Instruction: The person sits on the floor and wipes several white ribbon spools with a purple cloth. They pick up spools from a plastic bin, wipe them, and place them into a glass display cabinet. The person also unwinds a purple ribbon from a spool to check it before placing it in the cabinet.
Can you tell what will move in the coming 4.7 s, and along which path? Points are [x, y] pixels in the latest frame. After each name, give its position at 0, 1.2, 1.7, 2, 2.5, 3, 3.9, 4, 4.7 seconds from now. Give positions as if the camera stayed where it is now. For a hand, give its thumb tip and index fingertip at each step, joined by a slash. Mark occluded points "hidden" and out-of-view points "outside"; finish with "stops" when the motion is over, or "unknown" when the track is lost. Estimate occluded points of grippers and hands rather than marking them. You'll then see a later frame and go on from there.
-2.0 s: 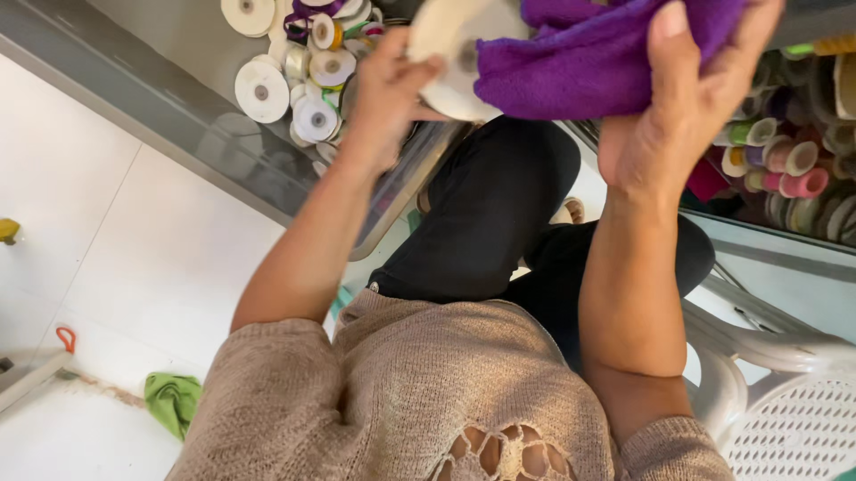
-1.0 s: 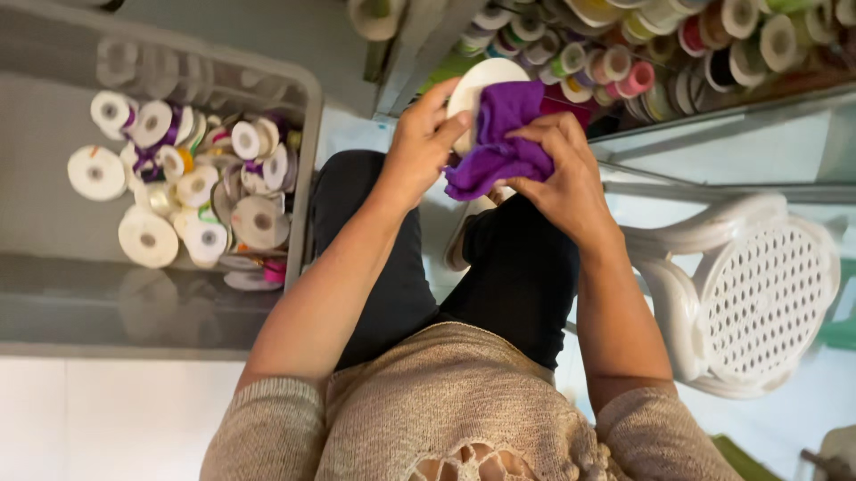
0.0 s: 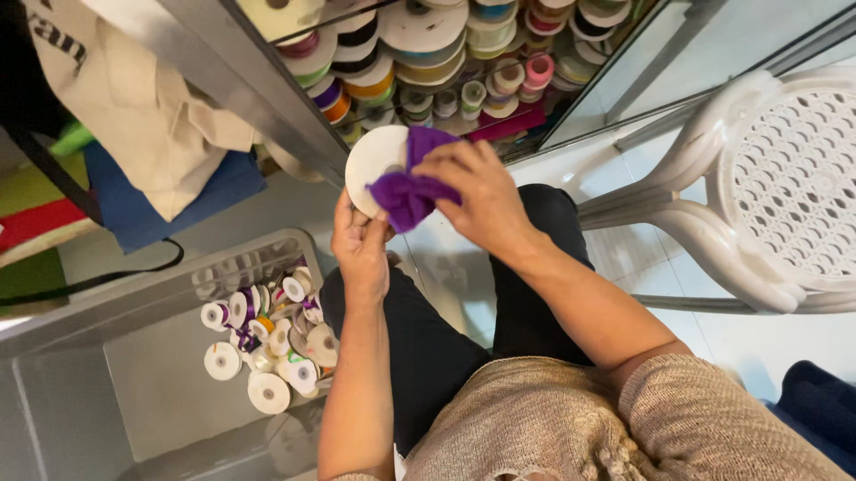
purple cloth: [416, 180] [403, 182] [392, 170] [402, 171] [387, 177] [424, 164] [409, 205] [425, 184] [387, 190]
large white ribbon spool: [389, 171] [396, 207] [376, 190] [388, 196] [367, 186] [402, 186] [394, 178] [396, 181] [398, 171]
left hand: [384, 213]/[349, 183] [391, 219]/[367, 186] [383, 213]/[354, 185] [388, 216]/[360, 185] [379, 210]/[346, 185] [393, 219]/[364, 187] stops
right hand: [435, 195]/[415, 172] [421, 225]/[388, 198] [404, 228]/[379, 171] [429, 218]/[390, 159] [398, 228]/[380, 170] [433, 199]/[425, 142] [423, 228]/[401, 197] [435, 213]/[421, 179] [390, 222]/[388, 184]

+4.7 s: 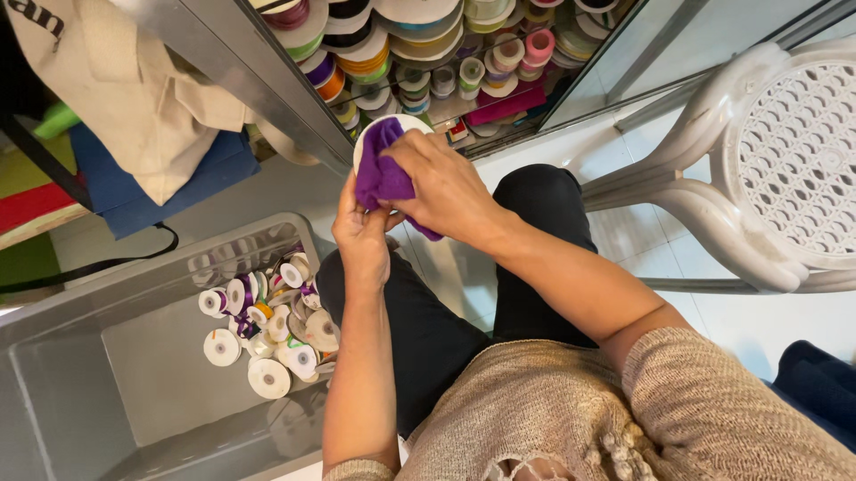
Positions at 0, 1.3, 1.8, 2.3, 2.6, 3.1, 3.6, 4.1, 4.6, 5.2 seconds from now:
purple cloth: [384, 168] [425, 165] [415, 121] [396, 170] [436, 152] [399, 131] [460, 127] outside outside outside
large white ribbon spool: [395, 150] [393, 160] [411, 168] [401, 155] [408, 162] [408, 175] [421, 150] outside outside outside
left hand: [386, 199]/[356, 164] [381, 198]/[352, 166] [397, 199]/[372, 164] [389, 196]/[361, 161] [391, 199]/[367, 164] [395, 197]/[372, 161] [396, 189]/[370, 148] outside outside outside
right hand: [388, 202]/[385, 162] [438, 195]/[424, 161] [418, 144]/[423, 105] [416, 202]/[400, 171] [453, 186]/[440, 147] [417, 168]/[402, 126] [469, 163]/[460, 118] outside outside outside

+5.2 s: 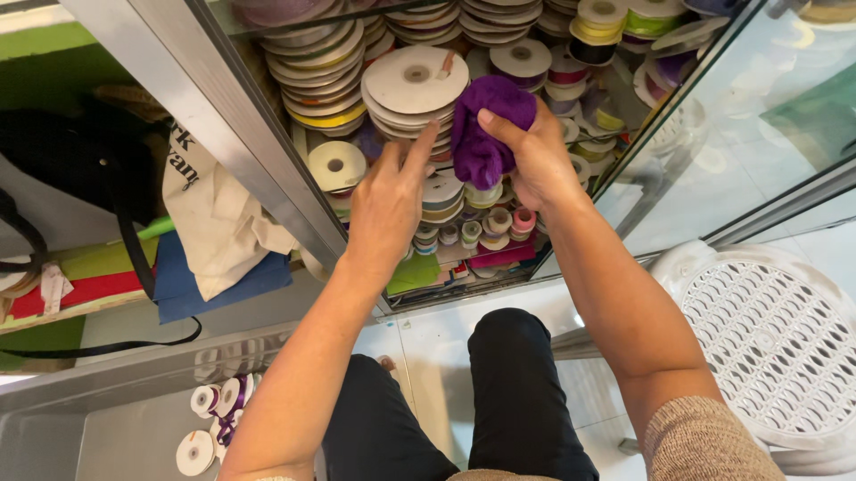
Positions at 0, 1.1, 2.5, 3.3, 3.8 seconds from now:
purple cloth: [487, 126] [454, 78] [275, 383] [255, 402] [239, 399]
large white ribbon spool: [416, 77] [406, 29] hidden hidden hidden
left hand: [414, 164]/[431, 125] [408, 122]/[404, 88] outside/[230, 475] outside outside
right hand: [482, 115]/[492, 94] [447, 70]/[464, 58] [245, 376]/[256, 351] [252, 390]/[243, 374] [233, 405]/[232, 375]

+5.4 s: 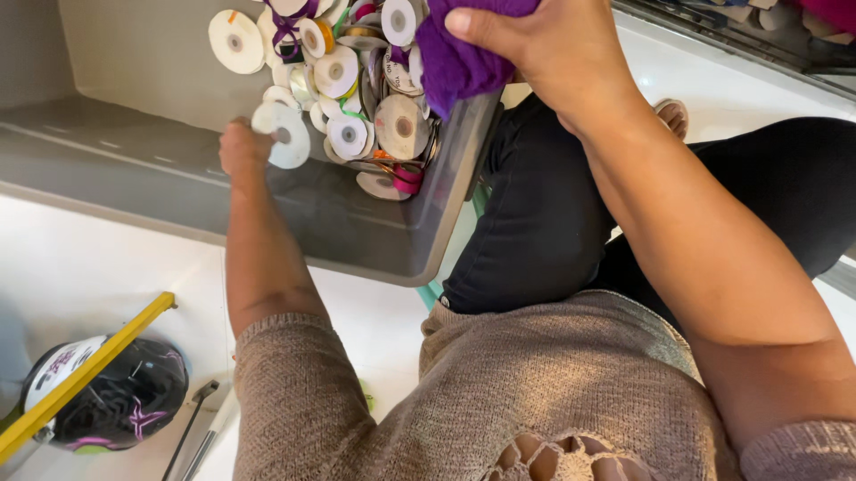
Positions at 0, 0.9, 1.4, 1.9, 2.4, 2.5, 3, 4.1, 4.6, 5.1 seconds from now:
purple cloth: [465, 53] [760, 66] outside outside outside outside outside outside outside outside
large white ribbon spool: [282, 135] [710, 115] outside outside outside outside outside outside outside outside
left hand: [284, 133]/[256, 127] [628, 45]/outside outside [836, 108]/outside [843, 98]/outside [844, 109]/outside [824, 102]/outside outside outside outside

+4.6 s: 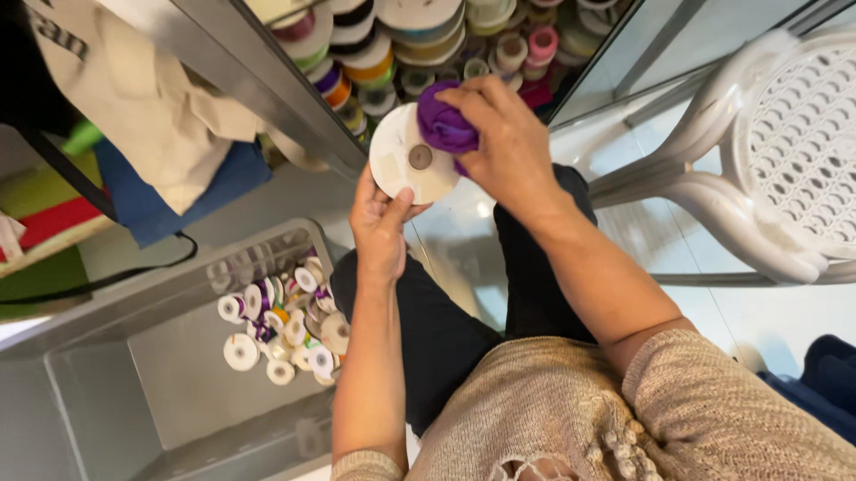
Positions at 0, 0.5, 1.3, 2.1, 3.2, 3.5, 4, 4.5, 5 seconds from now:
purple cloth: [447, 120] [410, 178] [459, 109] [476, 151] [467, 162] [483, 102] [419, 164] [504, 105] outside
large white ribbon spool: [417, 155] [408, 113] [427, 143] [410, 137] [407, 140] [433, 148] [446, 118] [438, 70] outside
left hand: [409, 190]/[379, 154] [395, 168]/[351, 122] [419, 185]/[378, 138] [396, 186]/[354, 145] [393, 189]/[352, 148] [413, 193]/[378, 149] [419, 186]/[397, 142] [422, 128]/[372, 72] outside
right hand: [454, 137]/[443, 93] [421, 195]/[397, 158] [455, 128]/[457, 82] [478, 166]/[461, 128] [471, 175]/[451, 141] [478, 120]/[477, 78] [437, 188]/[412, 145] [487, 128]/[488, 70] outside

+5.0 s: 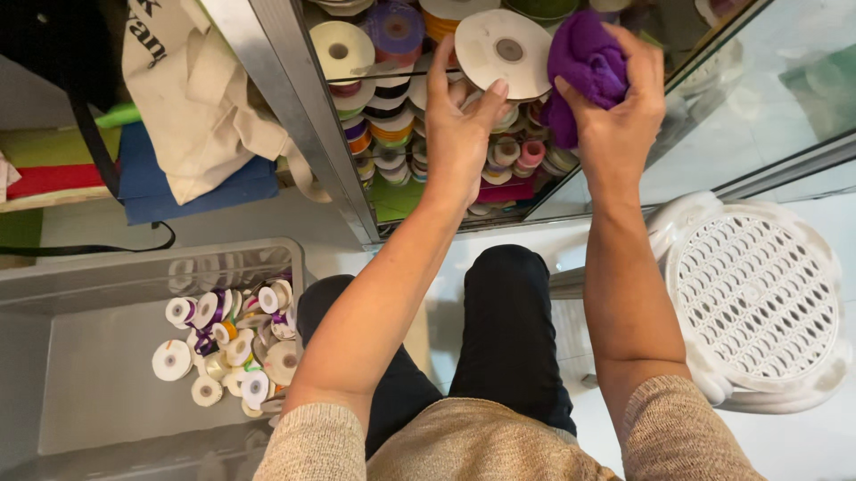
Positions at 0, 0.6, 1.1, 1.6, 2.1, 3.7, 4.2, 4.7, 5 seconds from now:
purple cloth: [584, 71] [564, 83] [446, 189] [253, 278] [197, 332] [280, 295] [268, 295] [253, 295] [244, 295]
cream ribbon spool: [285, 362] [285, 362] [285, 362] [285, 362] [285, 362] [285, 362] [285, 362] [265, 335] [231, 338]
left hand: [500, 86]/[448, 41] [478, 72]/[444, 43] [441, 130]/[414, 99] [197, 299]/[202, 288] [252, 371]/[235, 367] [311, 316]/[294, 309] [299, 315]/[279, 305] [253, 335]/[244, 335] [211, 351]/[211, 345]
right hand: [556, 77]/[603, 28] [543, 83]/[594, 47] [438, 176]/[445, 159] [249, 292]/[242, 245] [168, 327]/[177, 307] [266, 287]/[274, 284] unknown

